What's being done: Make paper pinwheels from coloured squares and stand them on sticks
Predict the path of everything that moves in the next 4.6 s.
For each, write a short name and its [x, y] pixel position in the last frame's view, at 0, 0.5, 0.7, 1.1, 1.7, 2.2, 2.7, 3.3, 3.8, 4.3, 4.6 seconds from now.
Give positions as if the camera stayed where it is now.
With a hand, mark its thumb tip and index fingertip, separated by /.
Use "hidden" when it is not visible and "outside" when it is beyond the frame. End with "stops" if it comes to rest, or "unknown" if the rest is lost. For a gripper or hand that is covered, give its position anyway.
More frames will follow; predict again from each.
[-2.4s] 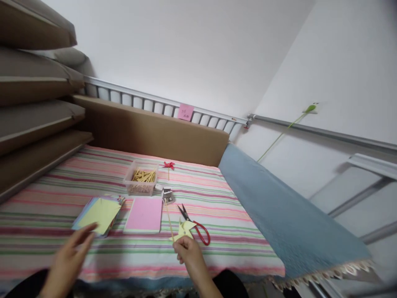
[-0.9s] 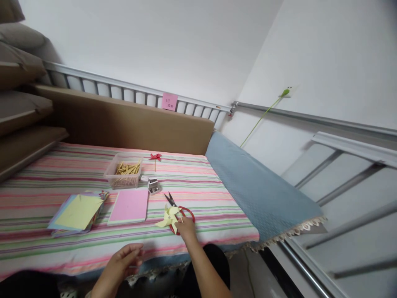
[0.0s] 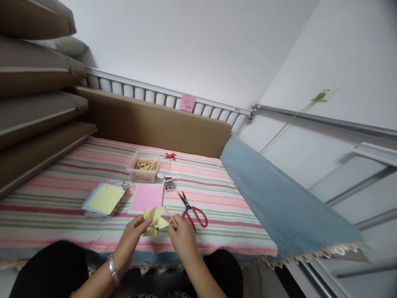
yellow paper pinwheel: [156, 220] [151, 222] [154, 224] [156, 228] [157, 231] [156, 229] [156, 229] [157, 228] [156, 227] [152, 229] [145, 227]
thin wooden stick: [170, 217] [171, 228] [170, 226] [170, 226] [172, 227] [172, 227] [172, 227] [172, 226] [172, 224] [167, 231] [177, 240]
left hand: [153, 218]/[155, 215] [152, 216]/[152, 214] [156, 219]/[156, 215] [159, 223]/[160, 221] [161, 228]/[164, 227] [160, 229]/[166, 226] [161, 231]/[167, 226] [162, 230]/[167, 225] [162, 231]/[167, 225] [161, 234]/[163, 228] [149, 227]/[151, 225]
right hand: [172, 225]/[168, 226] [165, 231]/[162, 226] [161, 230]/[160, 225] [162, 232]/[167, 236] [164, 232]/[170, 237] [163, 233]/[167, 236] [163, 231]/[166, 235] [164, 231]/[168, 235] [163, 231]/[165, 229] [162, 233]/[163, 238] [177, 218]/[170, 219]

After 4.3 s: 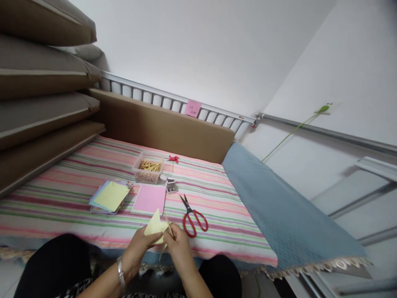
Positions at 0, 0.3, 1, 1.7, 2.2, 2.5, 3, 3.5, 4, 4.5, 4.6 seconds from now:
yellow paper pinwheel: [156, 227] [150, 225] [147, 223] [150, 228] [151, 234] [155, 239] [159, 243] [154, 241] [151, 241] stops
thin wooden stick: [171, 230] [180, 239] [185, 220] [184, 215] [182, 214] [180, 222] [166, 220] [159, 223] [156, 225] stops
left hand: [165, 232]/[167, 227] [154, 224]/[156, 223] [152, 222]/[156, 218] [152, 228]/[154, 225] [154, 233]/[153, 234] [158, 237]/[158, 239] [159, 235]/[165, 237] [148, 232]/[158, 231] [143, 231]/[151, 231] stops
right hand: [166, 232]/[166, 237] [181, 218]/[174, 219] [189, 208]/[192, 202] [188, 205]/[193, 196] [187, 205]/[195, 195] [182, 206]/[182, 202] [167, 219]/[166, 224] [162, 225]/[160, 228] [160, 227]/[156, 230] stops

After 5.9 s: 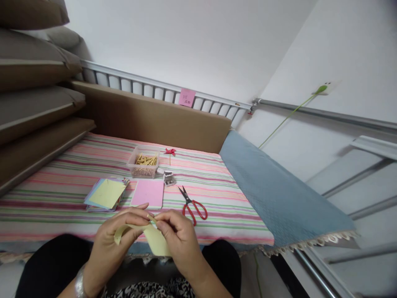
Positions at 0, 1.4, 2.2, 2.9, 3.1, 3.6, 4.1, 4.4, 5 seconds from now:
yellow paper pinwheel: [149, 235] [150, 237] [149, 236] [147, 215] [145, 209] [146, 207] [147, 207] [147, 209] [151, 218]
left hand: [144, 225]/[147, 227] [145, 228]/[147, 229] [145, 225]/[148, 228] [149, 212]/[147, 207] [146, 210]/[141, 204] [147, 210]/[143, 201] [149, 208]/[148, 199] [152, 211]/[152, 202] [152, 215]/[154, 214]
right hand: [158, 222]/[152, 222] [159, 224]/[151, 226] [157, 225]/[150, 226] [155, 222]/[153, 220] [160, 234]/[160, 233] [166, 249]/[167, 250] [164, 246]/[163, 247] [162, 240]/[163, 244] [161, 230]/[159, 229]

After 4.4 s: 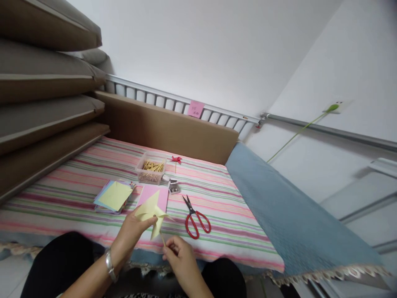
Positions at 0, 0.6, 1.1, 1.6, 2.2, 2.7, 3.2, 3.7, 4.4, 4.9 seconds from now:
yellow paper pinwheel: [153, 214] [156, 223] [150, 219] [150, 216] [162, 227] [158, 240] [154, 226] [154, 224] [153, 222] [152, 221]
thin wooden stick: [163, 241] [165, 236] [175, 212] [181, 219] stops
small metal pin: hidden hidden hidden hidden [164, 227] [161, 235] [160, 229] [159, 223] hidden hidden
left hand: [158, 216]/[159, 207] [158, 220]/[160, 219] [156, 217]/[159, 213] [154, 213]/[155, 208] [157, 221]/[160, 216] [163, 234]/[160, 238] [158, 221]/[158, 222] [160, 222]/[162, 220] [160, 220]/[159, 219] [158, 219]/[157, 219]
right hand: [165, 247]/[165, 251] [165, 236]/[162, 236] [176, 212]/[174, 212] [172, 215]/[166, 213] [168, 226]/[166, 223] [163, 234]/[163, 232] [166, 220]/[162, 218] [161, 227]/[160, 224] [160, 224]/[161, 224] [160, 223]/[160, 221]

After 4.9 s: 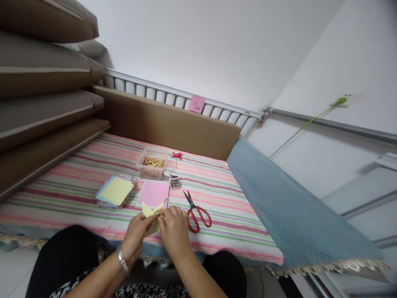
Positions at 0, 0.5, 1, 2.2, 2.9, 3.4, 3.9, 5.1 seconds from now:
yellow paper pinwheel: [153, 215] [151, 214] [147, 211] [143, 186] [138, 188] [138, 188] [136, 182] [135, 182]
left hand: [159, 213]/[158, 214] [158, 215]/[157, 215] [149, 208]/[148, 209] [145, 184]/[146, 186] [142, 186]/[145, 187] [142, 185]/[144, 186] [137, 180]/[138, 182] [136, 180]/[138, 181]
right hand: [161, 218]/[161, 216] [159, 219]/[158, 216] [165, 210]/[164, 208] [155, 196]/[150, 196] [145, 190]/[144, 190] [146, 189]/[144, 188] [164, 198]/[161, 197] [162, 198]/[158, 197]

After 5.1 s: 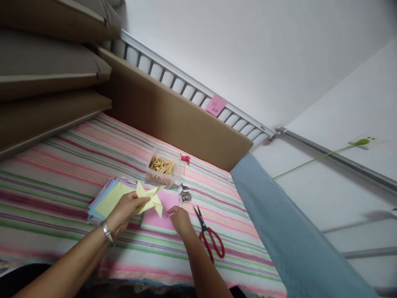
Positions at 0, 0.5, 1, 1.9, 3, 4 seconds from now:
yellow paper pinwheel: [150, 199] [151, 199] [149, 201] [153, 206] stops
left hand: [152, 197]/[152, 196] [152, 198]/[152, 197] [152, 198]/[152, 198] [160, 205]/[164, 205] stops
right hand: [174, 216]/[168, 213] [166, 210]/[168, 216] [170, 221]/[165, 221] [162, 209]/[159, 209] stops

